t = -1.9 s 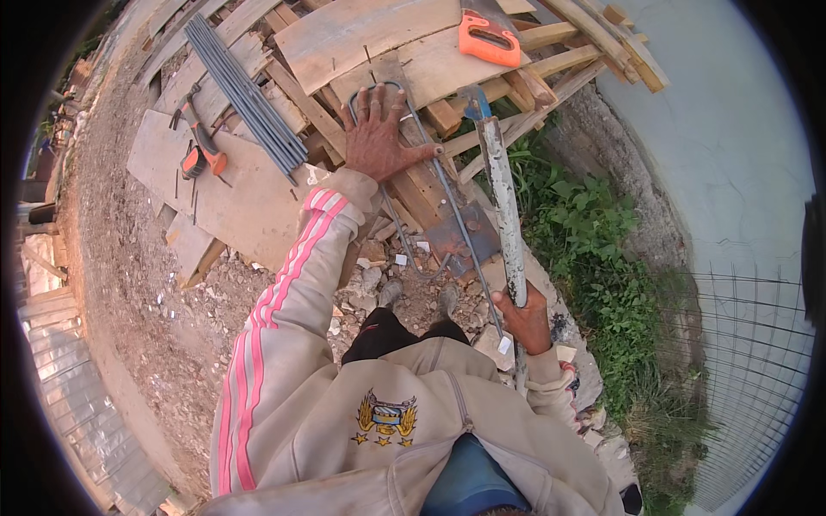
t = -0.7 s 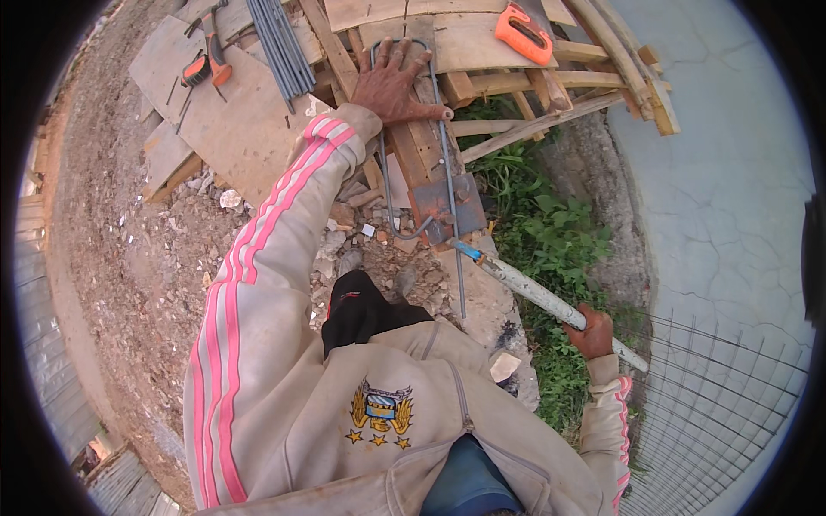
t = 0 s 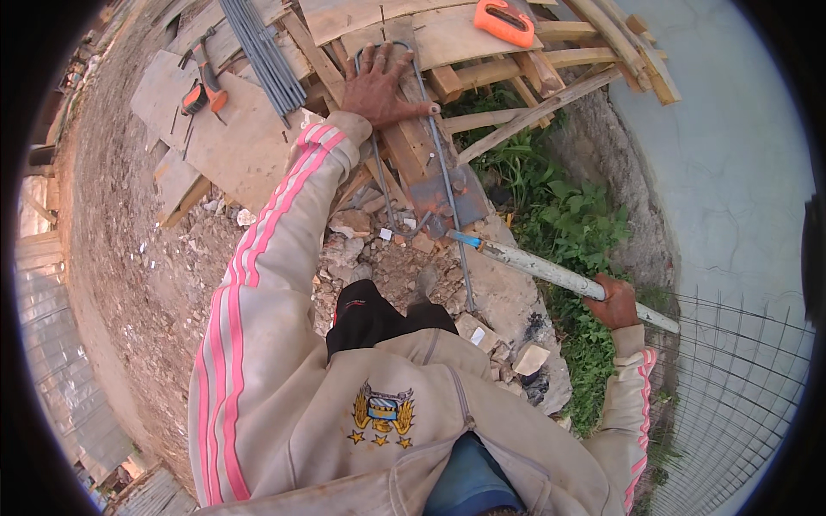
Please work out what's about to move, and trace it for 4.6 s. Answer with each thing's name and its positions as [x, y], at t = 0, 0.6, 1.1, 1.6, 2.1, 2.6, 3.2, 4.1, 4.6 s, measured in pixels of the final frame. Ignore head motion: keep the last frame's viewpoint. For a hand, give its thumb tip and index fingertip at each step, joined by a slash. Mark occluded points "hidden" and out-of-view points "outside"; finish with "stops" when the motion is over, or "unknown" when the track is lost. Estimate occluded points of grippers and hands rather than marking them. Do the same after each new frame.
white pipe rebar bender with blue tip: [565, 279] [568, 295] [474, 352] [460, 358] [452, 363] [424, 376] [389, 380] [402, 358] [417, 354]
bent rebar stirrup: [407, 148] [417, 144] [424, 138] [417, 132] [403, 143] [407, 135] [412, 133] [409, 128] [433, 125]
left hand: [429, 114]/[408, 53] [443, 111]/[420, 47] [451, 110]/[428, 48] [427, 161]/[431, 138] [400, 267]/[410, 223] [402, 248]/[408, 224] [404, 235]/[421, 223] [415, 216]/[432, 205] [448, 124]/[458, 114]
right hand: [585, 300]/[595, 290] [610, 332]/[618, 333] [460, 418]/[468, 424] [443, 411]/[463, 415] [435, 408]/[451, 419] [400, 408]/[409, 426] [365, 398]/[371, 418] [358, 394]/[376, 405] [370, 394]/[380, 400]

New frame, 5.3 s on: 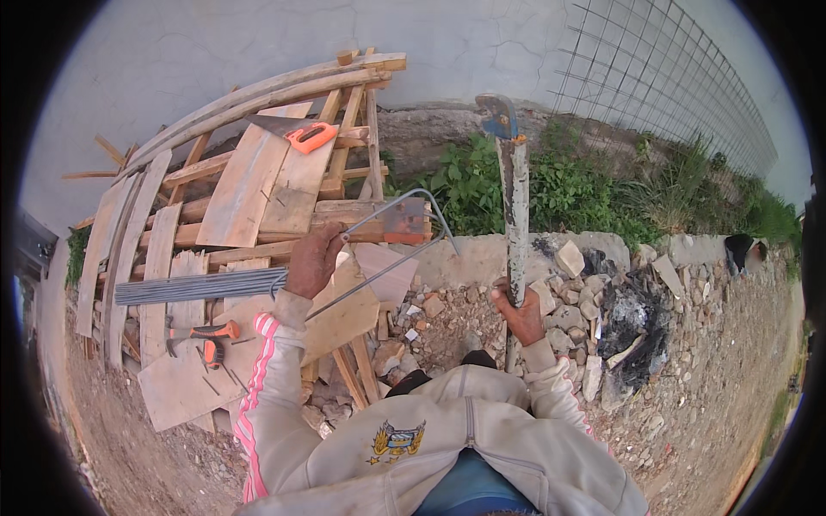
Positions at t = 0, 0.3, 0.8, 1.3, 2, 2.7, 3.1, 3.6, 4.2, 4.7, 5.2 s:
white pipe rebar bender with blue tip: [518, 245] [451, 194] [415, 183] [409, 193] [403, 197] [398, 196] [398, 197] [416, 195] [509, 203] [502, 182] [498, 175]
bent rebar stirrup: [368, 252] [375, 271] [380, 277] [377, 282] stops
left hand: [343, 238]/[343, 230] [348, 270]/[343, 261] [406, 296]/[358, 264] [398, 302]/[354, 272] [401, 278]/[358, 254] stops
right hand: [492, 293]/[496, 290] [446, 237]/[448, 236] [428, 220]/[432, 221] [425, 227]/[425, 224] [424, 231]/[422, 226] [426, 232]/[427, 226] [426, 230]/[419, 229] [433, 223]/[439, 222] [545, 200]/[544, 189] [527, 171]/[523, 162] [520, 162]/[514, 155]

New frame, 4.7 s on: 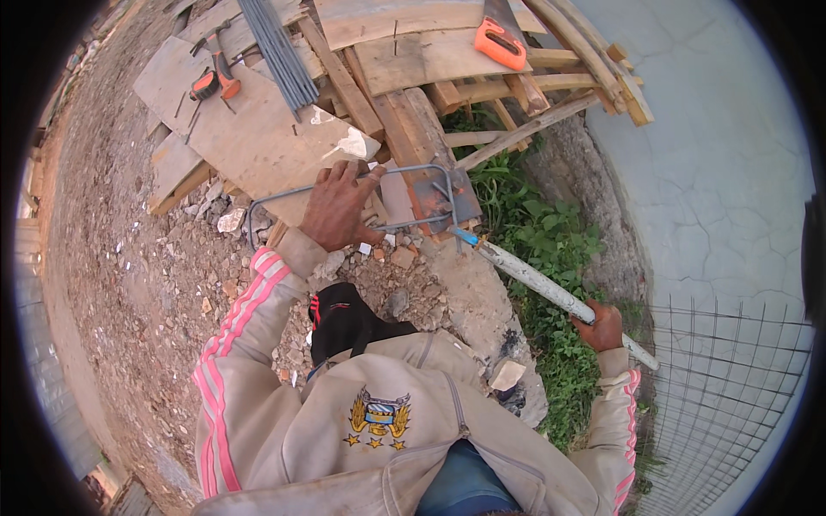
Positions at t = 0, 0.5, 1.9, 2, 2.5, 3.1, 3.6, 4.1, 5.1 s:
white pipe rebar bender with blue tip: [552, 293] [559, 284] [426, 348] [434, 350] [444, 338] [441, 338] [383, 352] [371, 361] [360, 363]
bent rebar stirrup: [351, 209] [353, 207] [345, 208] [352, 211] [353, 202] [353, 196] [362, 207] [381, 221] [375, 217]
left hand: [376, 235]/[382, 165] [377, 237]/[379, 169] [392, 236]/[389, 169] [395, 237]/[393, 171] [398, 228]/[393, 168] [395, 226]/[391, 166] [400, 236]/[407, 176] [389, 251]/[412, 203] [373, 257]/[408, 205]
right hand: [574, 319]/[584, 311] [582, 306]/[589, 295] [401, 382]/[411, 387] [409, 380]/[419, 384] [396, 418]/[408, 416] [382, 445]/[391, 448] [286, 430]/[293, 439] [267, 421]/[281, 428] [244, 421]/[254, 424]

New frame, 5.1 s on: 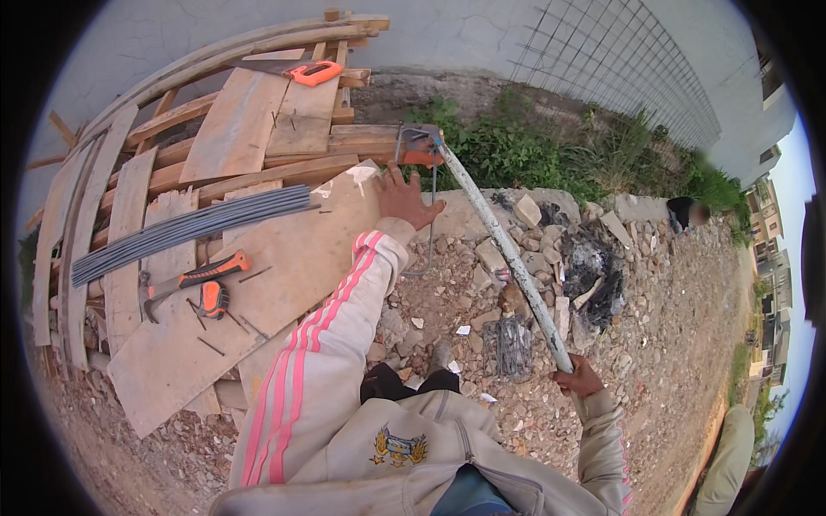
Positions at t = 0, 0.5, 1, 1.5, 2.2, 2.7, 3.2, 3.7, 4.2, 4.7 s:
white pipe rebar bender with blue tip: [512, 252] [482, 300] [481, 282] [538, 294] [506, 389] [594, 266] [583, 245] [586, 257] [575, 249] [555, 281]
bent rebar stirrup: [410, 196] [417, 202] [407, 192] [405, 182] [513, 274] [575, 276] [567, 273] [574, 293] [564, 296] [549, 321]
left hand: [442, 204]/[412, 170] [444, 207]/[416, 171] [434, 196]/[405, 167] [429, 185]/[404, 156] [502, 265]/[513, 267] [565, 271]/[574, 280] [544, 188]/[552, 203] [560, 229]/[564, 237] [533, 218]/[541, 228] [525, 250]/[527, 258]
right hand: [551, 375]/[554, 370] [485, 411]/[489, 407] [497, 380]/[505, 377] [519, 382]/[524, 374] [504, 436]/[506, 439] [569, 328]/[567, 327] [568, 322]/[571, 323] [574, 338]/[574, 330] [580, 339]/[583, 321] [560, 348]/[565, 336]

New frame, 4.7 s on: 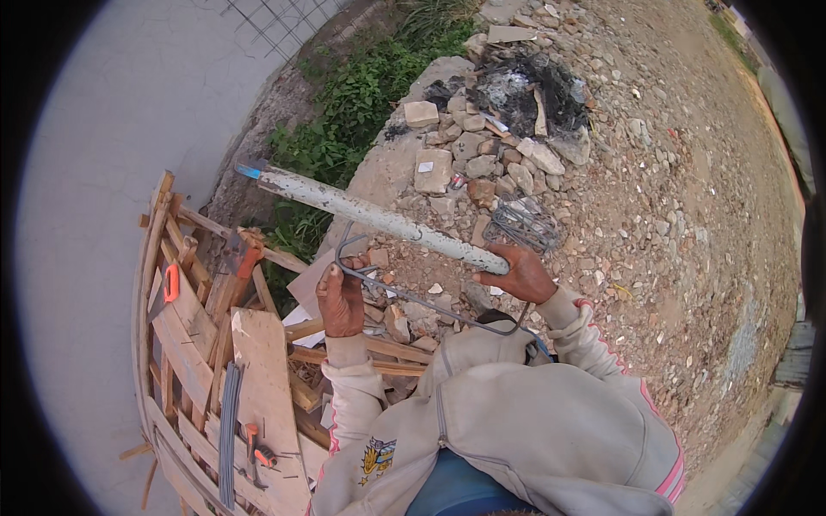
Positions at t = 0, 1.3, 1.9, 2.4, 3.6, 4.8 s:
white pipe rebar bender with blue tip: [410, 231] hidden hidden [467, 218] [516, 242] hidden
left hand: [332, 269]/[345, 267] [327, 304]/[335, 300] [248, 368]/[249, 381] [247, 406]/[251, 416] [236, 406]/[236, 421] [244, 392]/[257, 397]
right hand: [479, 282]/[482, 256] [537, 265]/[544, 261] [485, 225]/[486, 213] [490, 239]/[500, 234] [537, 279]/[544, 275] [518, 237]/[523, 238]

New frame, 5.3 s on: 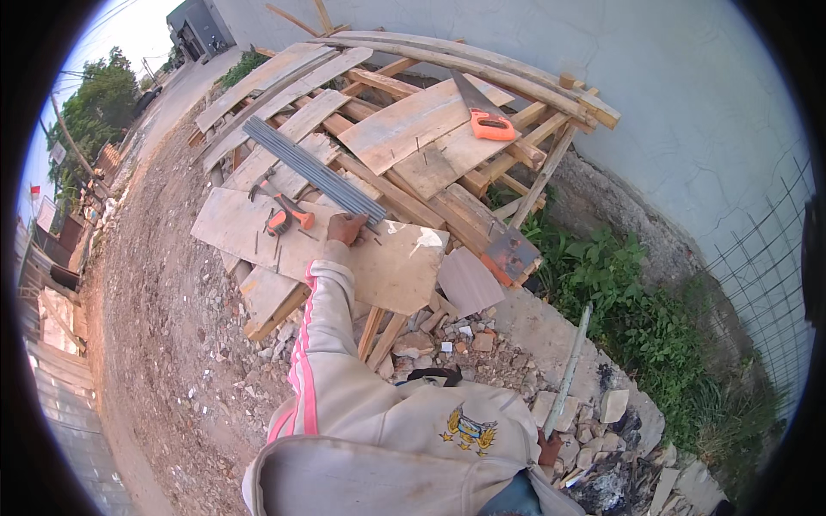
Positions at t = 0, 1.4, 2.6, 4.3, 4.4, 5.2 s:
white pipe rebar bender with blue tip: [565, 381] [641, 276] [672, 270] [599, 282] stops
straight steel rod: hidden [426, 154] [431, 172] [441, 179] [440, 179] [448, 183]
left hand: [367, 212]/[363, 224] [452, 186]/[442, 194] [465, 214]/[448, 222] [467, 211]/[455, 214] stops
right hand: [540, 431]/[542, 432] [622, 352]/[625, 353] [635, 347]/[637, 349] [626, 298]/[631, 290] [625, 296]/[630, 287] [619, 289]/[621, 279]

